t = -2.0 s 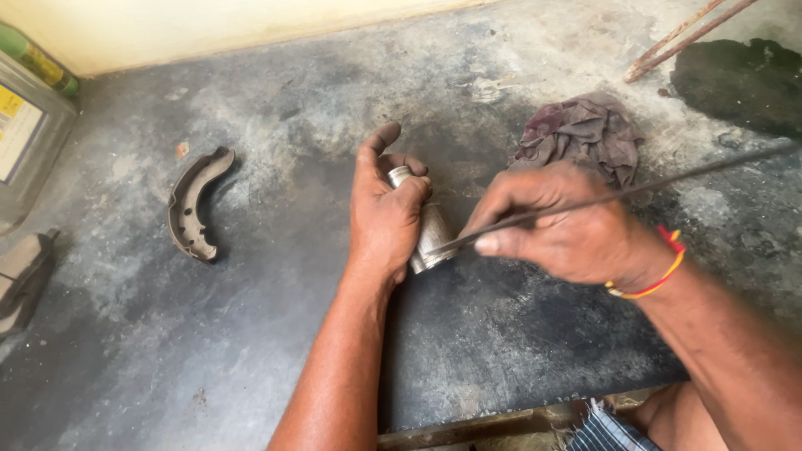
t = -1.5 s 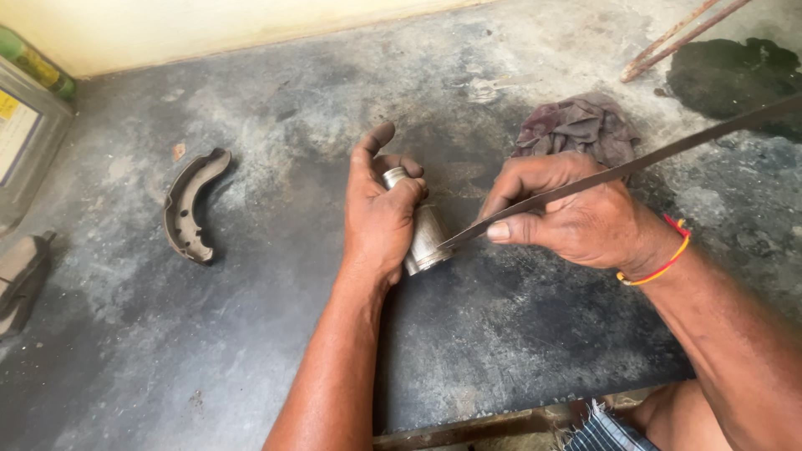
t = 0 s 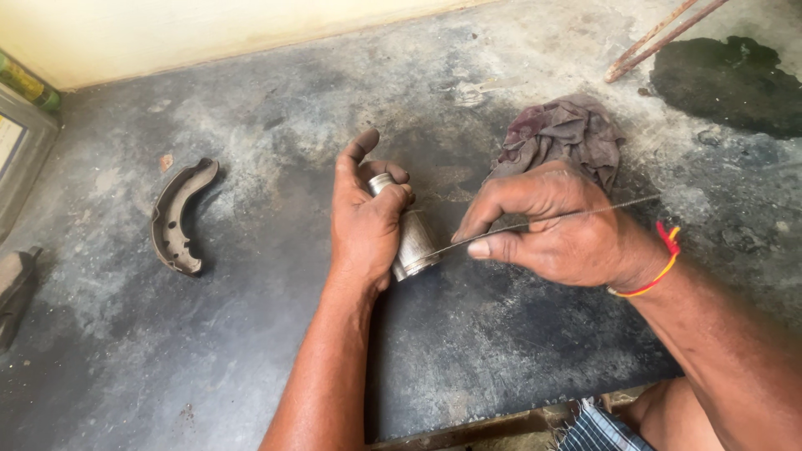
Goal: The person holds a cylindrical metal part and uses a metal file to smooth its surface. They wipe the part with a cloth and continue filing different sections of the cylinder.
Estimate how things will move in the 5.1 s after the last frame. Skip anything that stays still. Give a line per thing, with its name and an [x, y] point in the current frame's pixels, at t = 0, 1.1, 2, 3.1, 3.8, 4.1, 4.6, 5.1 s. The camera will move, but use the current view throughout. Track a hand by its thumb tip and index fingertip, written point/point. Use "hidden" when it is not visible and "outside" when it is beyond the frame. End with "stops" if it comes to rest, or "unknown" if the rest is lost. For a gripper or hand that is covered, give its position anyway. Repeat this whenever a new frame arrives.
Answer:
silver metal cylinder: [402, 228] [404, 229] [364, 219] [379, 244] [400, 235] [400, 234] [416, 231] [412, 230]
long flat metal blade (file): [545, 222] [622, 167] [605, 170] [615, 194] [600, 308] [563, 299] [572, 300] [617, 250]
left hand: [401, 195]/[371, 133] [404, 194]/[372, 133] [341, 193]/[308, 153] [423, 273]/[380, 211] [435, 246]/[380, 195] [434, 243]/[377, 197] [446, 241]/[387, 195] [443, 252]/[392, 188]
right hand: [475, 253]/[477, 242] [481, 241]/[485, 236] [467, 207]/[460, 202] [476, 205]/[464, 183] [456, 235]/[449, 213] [452, 225]/[450, 207] [450, 214]/[450, 194] [476, 209]/[468, 191]

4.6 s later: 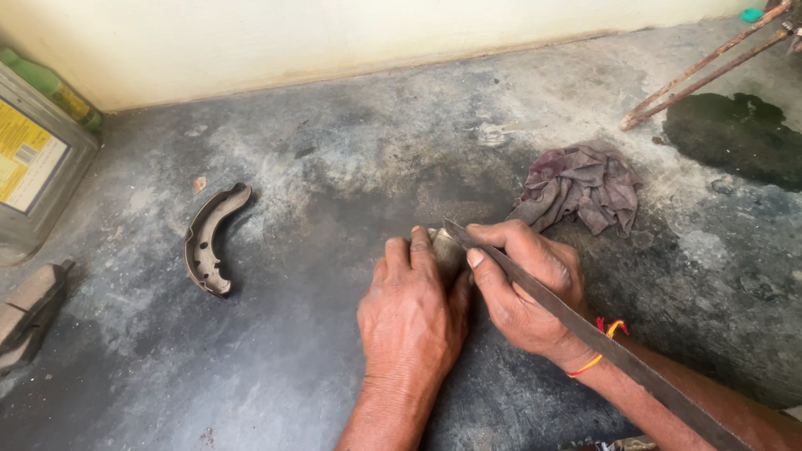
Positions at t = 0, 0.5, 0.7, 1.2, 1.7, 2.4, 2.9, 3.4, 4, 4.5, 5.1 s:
long flat metal blade (file): [595, 338] [638, 291] [641, 294] [642, 305] [632, 302] [645, 282] [648, 309] [677, 269] [717, 289] [681, 288] [660, 293]
left hand: [468, 274]/[412, 228] [466, 284]/[417, 221] [468, 290]/[425, 229] [467, 296]/[428, 231] [466, 300]/[427, 230] [470, 296]/[432, 232] [464, 301]/[427, 232] [465, 308]/[433, 231] [471, 285]/[438, 248] [477, 291]/[449, 247] [475, 294]/[435, 242]
right hand: [476, 249]/[477, 230] [501, 245]/[493, 228] [502, 250]/[494, 234] [504, 264]/[497, 246] [475, 245]/[472, 225] [494, 250]/[487, 236] [496, 260]/[491, 251] [533, 248]/[527, 237] [545, 264]/[539, 251] [513, 262]/[506, 248] [497, 257]/[495, 244]

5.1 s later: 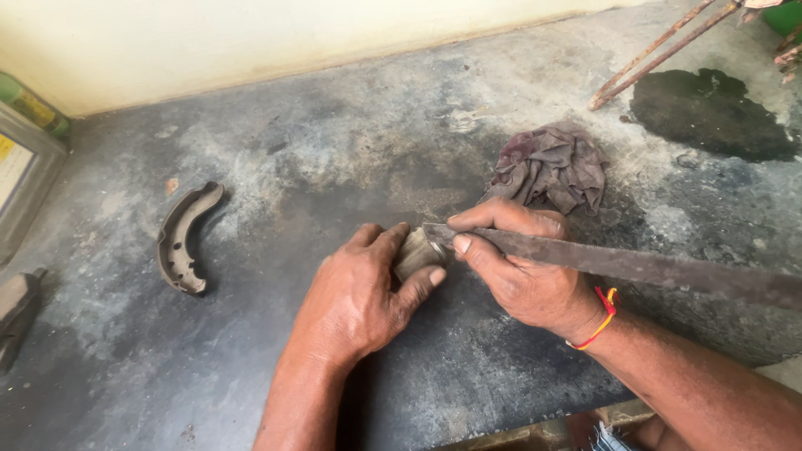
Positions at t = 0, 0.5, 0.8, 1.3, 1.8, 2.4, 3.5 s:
long flat metal blade (file): [614, 263] [616, 273] [603, 308] [600, 334] [507, 356] [522, 315] [610, 310]
left hand: [441, 276]/[402, 229] [436, 293]/[408, 226] stops
right hand: [460, 238]/[457, 226] [458, 241]/[457, 235] [450, 244]/[447, 233] [454, 252]/[454, 240] [451, 292]/[435, 271] [452, 267]/[440, 262] [463, 257]/[459, 244]

